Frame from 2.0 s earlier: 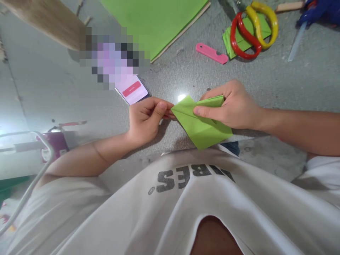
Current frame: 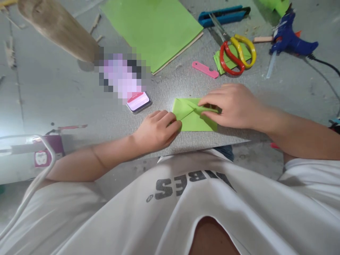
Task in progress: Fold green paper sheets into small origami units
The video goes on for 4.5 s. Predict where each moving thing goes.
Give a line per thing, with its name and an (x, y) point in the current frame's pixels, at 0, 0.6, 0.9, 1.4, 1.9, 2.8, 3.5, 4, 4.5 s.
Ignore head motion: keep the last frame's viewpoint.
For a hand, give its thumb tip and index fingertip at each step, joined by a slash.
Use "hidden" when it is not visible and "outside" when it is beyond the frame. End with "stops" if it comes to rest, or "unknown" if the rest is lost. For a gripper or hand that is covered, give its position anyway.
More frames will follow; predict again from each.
partly folded green origami paper: (195, 115) (189, 109) (188, 109) (188, 108) (186, 108) (186, 111) stops
left hand: (176, 125)/(176, 129) (178, 127)/(183, 127) (179, 129)/(185, 129) (178, 129)/(189, 129) (179, 129)/(190, 128) (176, 129)/(190, 128) (173, 119)/(175, 116) (173, 119)/(176, 113) (172, 120)/(172, 115)
right hand: (200, 114)/(195, 110) (199, 117)/(196, 116) (203, 133)/(193, 122) (204, 125)/(199, 127) (197, 124)/(186, 122) (191, 124)/(183, 119) (189, 124)/(183, 118) (188, 122)/(182, 117) (186, 124)/(182, 115)

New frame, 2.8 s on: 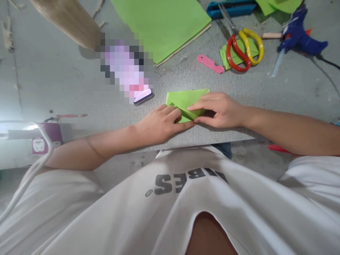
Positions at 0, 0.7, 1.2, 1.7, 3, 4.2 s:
left hand: (177, 124)/(191, 123) (174, 113)/(176, 110) (175, 114)/(178, 108) (173, 114)/(174, 109) (172, 119)/(179, 115) (169, 122)/(177, 109)
right hand: (193, 119)/(184, 114) (191, 119)/(185, 113) (189, 117)/(184, 112) (187, 119)/(183, 110) (192, 110)/(196, 113) (191, 111)/(196, 105)

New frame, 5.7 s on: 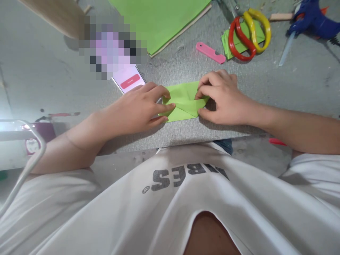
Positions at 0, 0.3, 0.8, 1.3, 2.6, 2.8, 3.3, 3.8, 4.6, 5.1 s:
partly folded green origami paper: (184, 101) (185, 101) (183, 101) (179, 99) (194, 122) (197, 137) (179, 97) (190, 98) (187, 104) (183, 105)
left hand: (165, 115)/(171, 110) (165, 116)/(171, 110) (179, 136)/(187, 126) (201, 146)/(205, 132) (186, 139)/(189, 127) (177, 142)/(188, 142) (182, 106)/(173, 106) (174, 112)/(164, 96) (175, 120)/(170, 81) (176, 124)/(171, 109)
right hand: (190, 113)/(194, 103) (192, 107)/(197, 99) (200, 103)/(192, 99) (199, 108)/(179, 104) (207, 83)/(194, 83) (212, 84)/(198, 81) (188, 134)/(185, 100) (196, 108)/(187, 79) (195, 119)/(179, 122) (196, 124)/(178, 127)

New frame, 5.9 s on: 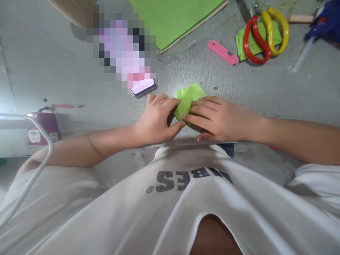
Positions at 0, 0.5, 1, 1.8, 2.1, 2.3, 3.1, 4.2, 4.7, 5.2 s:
left hand: (181, 120)/(180, 113) (177, 118)/(178, 107) (178, 118)/(180, 104) (176, 120)/(185, 105) (179, 117)/(184, 105) (179, 115)/(184, 105) (180, 118)/(180, 102) (174, 119)/(180, 98) (179, 115)/(181, 109) (180, 116)/(181, 92)
right hand: (193, 141)/(180, 119) (193, 144)/(180, 124) (190, 141)/(178, 122) (191, 124)/(184, 112) (193, 115)/(177, 83) (193, 108)/(184, 96) (195, 127)/(192, 121) (189, 143)/(178, 126) (194, 124)/(181, 101) (188, 97)/(180, 96)

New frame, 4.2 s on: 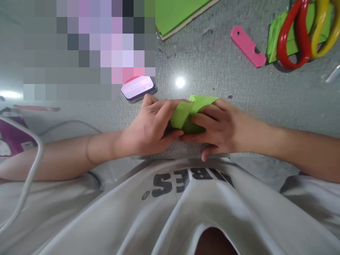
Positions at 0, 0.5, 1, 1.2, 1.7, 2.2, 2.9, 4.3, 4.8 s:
partly folded green origami paper: (193, 115) (201, 118) (197, 117) (197, 118) (201, 120) (202, 120) (203, 121) (199, 117) (199, 117)
left hand: (177, 129)/(186, 104) (183, 126)/(185, 117) (184, 128)/(189, 103) (184, 127)/(190, 105) (184, 128)/(189, 118) (184, 128)/(184, 121) (183, 126)/(187, 117) (182, 124)/(174, 118) (181, 122)/(174, 117)
right hand: (193, 159)/(181, 135) (205, 149)/(189, 115) (202, 121)/(187, 107) (202, 112)/(186, 108) (194, 100)/(187, 105) (201, 99)/(192, 107) (201, 100)/(194, 105) (197, 103)/(201, 109) (200, 101)/(186, 108)

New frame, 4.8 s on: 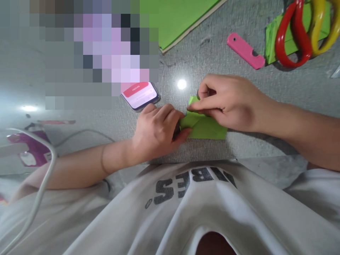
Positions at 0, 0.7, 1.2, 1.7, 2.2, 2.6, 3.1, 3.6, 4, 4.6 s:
partly folded green origami paper: (202, 120) (203, 120) (202, 121) (201, 121) (200, 120) (200, 121) (199, 120) (203, 116) (205, 116) (199, 152)
left hand: (185, 126)/(178, 122) (178, 122)/(178, 123) (190, 154)/(191, 132) (189, 154)/(185, 130) (190, 159)/(180, 145) (190, 152)/(183, 130) (183, 148)/(183, 130) (192, 152)/(196, 116) (198, 158)/(199, 113) (187, 153)/(195, 148)
right hand: (202, 105)/(189, 113) (198, 106)/(193, 113) (194, 109)/(191, 115) (192, 117)/(189, 122) (194, 116)/(181, 124) (195, 115)/(181, 122) (192, 118)/(175, 118) (199, 107)/(187, 99) (209, 92)/(209, 84) (214, 115)/(216, 107)

